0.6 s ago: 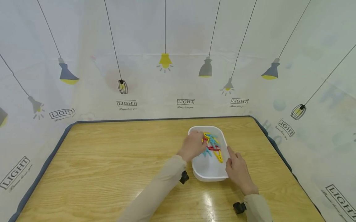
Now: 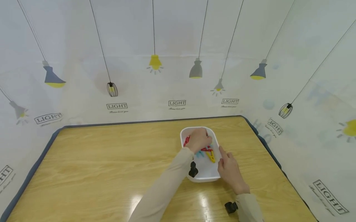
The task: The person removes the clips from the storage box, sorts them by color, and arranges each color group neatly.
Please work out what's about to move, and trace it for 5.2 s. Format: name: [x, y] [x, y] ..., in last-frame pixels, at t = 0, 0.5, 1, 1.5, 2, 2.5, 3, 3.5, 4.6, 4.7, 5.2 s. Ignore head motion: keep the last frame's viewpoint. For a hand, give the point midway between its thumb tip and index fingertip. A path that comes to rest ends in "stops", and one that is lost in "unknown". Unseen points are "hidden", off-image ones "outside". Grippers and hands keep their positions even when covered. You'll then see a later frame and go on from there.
blue clothespin: hidden hidden hidden hidden [206, 138] [199, 133] [186, 127] [171, 127] [133, 145] [130, 147] [120, 151]
left hand: [205, 137] [206, 141] [205, 145] [204, 144] [204, 140] [195, 135] [181, 130] [167, 131] [134, 148] [131, 149] [121, 153]

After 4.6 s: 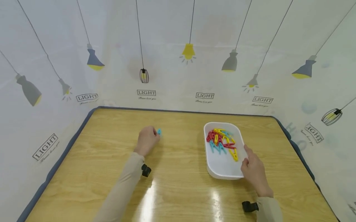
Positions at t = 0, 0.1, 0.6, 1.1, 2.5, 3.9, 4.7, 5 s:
blue clothespin: [159, 132] [156, 133] [146, 136] [142, 136] stops
left hand: [159, 135] [156, 135] [146, 137] [143, 137] [168, 122] [223, 129] [225, 134] [227, 134]

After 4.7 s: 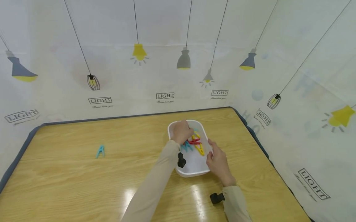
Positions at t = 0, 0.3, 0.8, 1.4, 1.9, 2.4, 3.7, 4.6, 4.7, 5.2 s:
blue clothespin: hidden hidden hidden [192, 126] [192, 115] [179, 115] [134, 127] [116, 142] [115, 143] [114, 148]
left hand: [189, 131] [191, 131] [191, 132] [188, 129] [188, 116] [176, 116] [133, 128] [117, 144] [116, 144] [115, 148]

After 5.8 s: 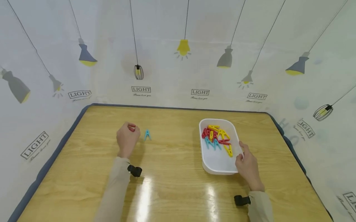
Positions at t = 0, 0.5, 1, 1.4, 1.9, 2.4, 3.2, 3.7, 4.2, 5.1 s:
blue clothespin: [216, 144] [216, 144] [216, 144] [216, 144] [216, 144] [216, 144] [216, 144] [216, 144] [218, 147] [221, 137]
left hand: [140, 127] [149, 135] [148, 133] [177, 119] [214, 121] [219, 123] [220, 133] [217, 141] [217, 139] [216, 132]

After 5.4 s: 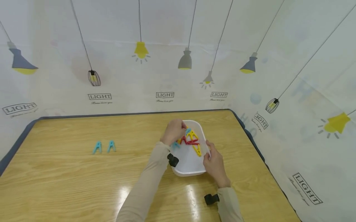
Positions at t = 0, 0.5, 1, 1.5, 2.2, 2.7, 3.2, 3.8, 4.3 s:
blue clothespin: [188, 131] [182, 124] [166, 124] [152, 127] [126, 137] [125, 142] [125, 143] stops
left hand: [185, 129] [181, 122] [166, 124] [152, 126] [127, 136] [127, 140] [126, 141] [141, 130] [178, 121]

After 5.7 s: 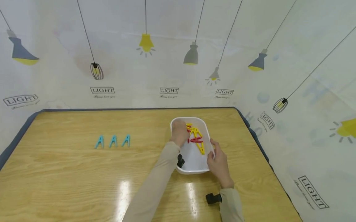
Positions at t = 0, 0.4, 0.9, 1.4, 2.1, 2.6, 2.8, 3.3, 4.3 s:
yellow clothespin: hidden hidden [190, 121] [177, 119] [126, 126] [102, 137] [93, 145] [96, 154] [97, 156]
left hand: [185, 130] [185, 131] [186, 123] [174, 119] [128, 125] [103, 137] [95, 145] [96, 153] [98, 154]

